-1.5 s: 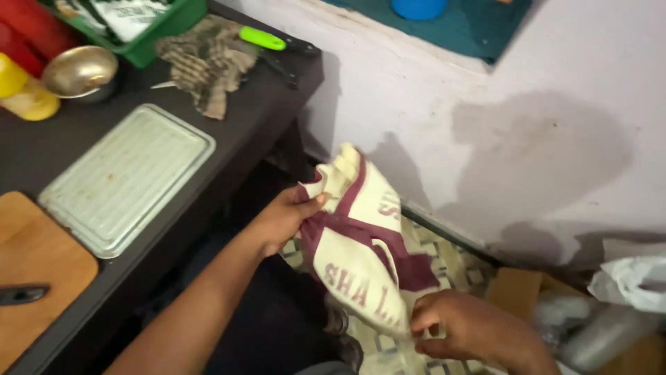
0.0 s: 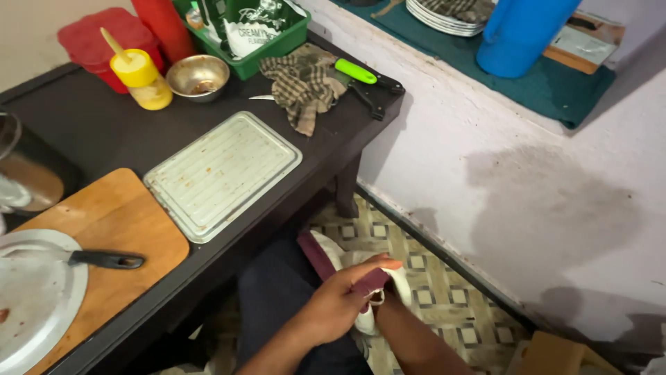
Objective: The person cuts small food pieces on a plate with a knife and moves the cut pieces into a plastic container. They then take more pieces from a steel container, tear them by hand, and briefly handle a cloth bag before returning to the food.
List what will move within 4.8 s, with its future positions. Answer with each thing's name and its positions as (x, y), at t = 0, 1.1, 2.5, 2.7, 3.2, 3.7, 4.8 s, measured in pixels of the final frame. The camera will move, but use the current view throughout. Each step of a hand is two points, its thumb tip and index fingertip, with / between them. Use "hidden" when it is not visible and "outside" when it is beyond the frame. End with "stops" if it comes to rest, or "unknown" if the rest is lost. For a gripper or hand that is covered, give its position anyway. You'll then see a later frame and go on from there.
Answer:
cream and maroon cloth bag: (349, 273) (634, 329) hidden hidden hidden hidden hidden
round white plastic lid: hidden outside outside (129, 367) (210, 229) (248, 164) (212, 177)
round brown food piece: (3, 315) (3, 315) (3, 315) (3, 315) (3, 315) hidden (3, 344)
left hand: (369, 284)/(395, 265) (606, 339)/(573, 284) outside/(142, 310) outside/(64, 329) outside unknown
right hand: (343, 262)/(344, 242) outside (217, 333)/(198, 302) outside/(176, 334) unknown

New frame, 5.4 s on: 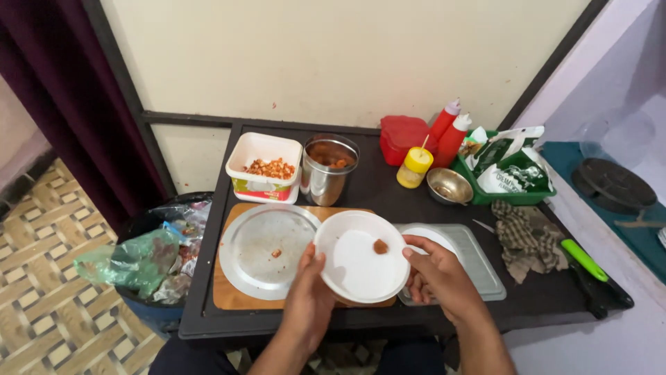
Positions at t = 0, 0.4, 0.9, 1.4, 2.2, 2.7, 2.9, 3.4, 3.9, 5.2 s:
round yellow and white plastic tub: (362, 256) (387, 194) (380, 179) stops
black-handled knife: (330, 259) (330, 259) (322, 236) (332, 249) (324, 238) (325, 244) stops
tall steel container: (328, 170) (328, 170) (328, 170) (328, 170) (328, 170) (327, 163) (334, 168) (334, 173) (319, 169) (309, 164)
round brown food piece: (381, 247) (407, 199) (399, 193) stops
left hand: (318, 254)/(321, 237) (292, 245)/(284, 228) (274, 254)/(270, 244) (274, 212)/(271, 213) (276, 244)/(277, 245) (275, 233)/(272, 234) (265, 173)/(267, 173) (310, 201)/(313, 184) (316, 203)/(315, 188) (314, 199)/(311, 191)
right hand: (406, 253)/(400, 242) (414, 200)/(417, 197) (339, 260)/(347, 246) (341, 276)/(349, 263) (333, 251)/(341, 238) (336, 183)/(335, 165) (342, 196)/(339, 185) (349, 214)/(339, 199) (348, 186)/(351, 170) (325, 183)/(333, 162)

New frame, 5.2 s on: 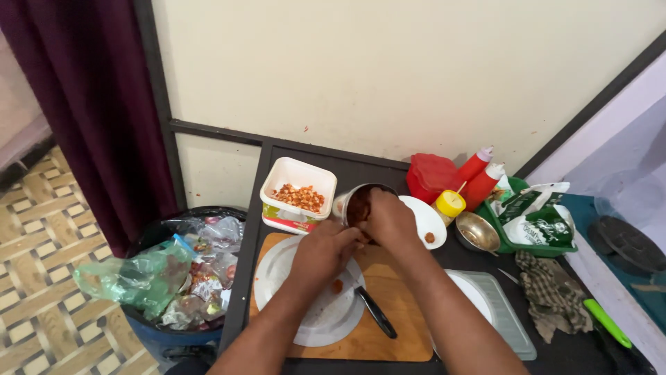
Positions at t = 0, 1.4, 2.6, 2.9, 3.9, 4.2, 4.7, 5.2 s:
large orange food piece: hidden (365, 204) (307, 290) (307, 294) (314, 305) (317, 305) stops
left hand: (359, 246)/(357, 237) (348, 237)/(356, 215) (306, 299)/(304, 282) (307, 302)/(305, 292) (317, 316)/(317, 293) (317, 315)/(319, 294) (313, 308)/(319, 296) (314, 305)/(312, 298)
right hand: (361, 224)/(372, 203) (374, 213)/(373, 202) (318, 300)/(318, 283) (316, 299)/(318, 286) (326, 301)/(323, 305) (328, 301)/(326, 307) (326, 303)/(324, 300) (326, 310)/(326, 298)

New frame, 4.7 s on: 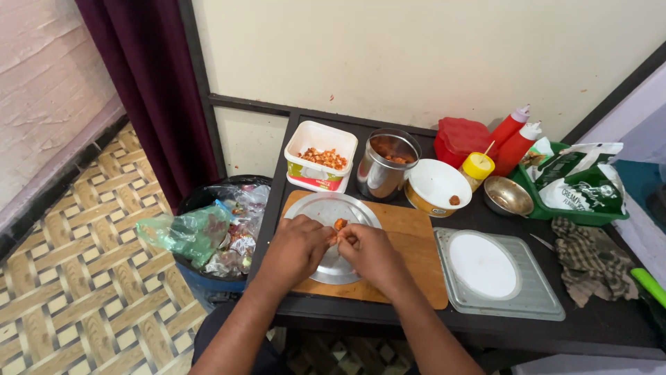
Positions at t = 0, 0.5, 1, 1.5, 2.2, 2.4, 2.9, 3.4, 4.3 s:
large orange food piece: (333, 237) (328, 238) (323, 240) (315, 239) stops
left hand: (326, 245)/(332, 234) (326, 241)/(326, 236) (323, 235)/(325, 227) (313, 228)/(318, 217) (318, 232)/(321, 228) (320, 233)/(321, 231) (319, 234)/(320, 225) (326, 239)/(324, 227) (320, 198)/(319, 191)
right hand: (339, 242)/(338, 241) (337, 245)/(337, 234) (332, 248)/(335, 240) (317, 207)/(322, 201) (323, 235)/(323, 224) (324, 237)/(327, 228) (336, 234)/(331, 230) (334, 237)/(330, 231) (357, 194)/(349, 194)

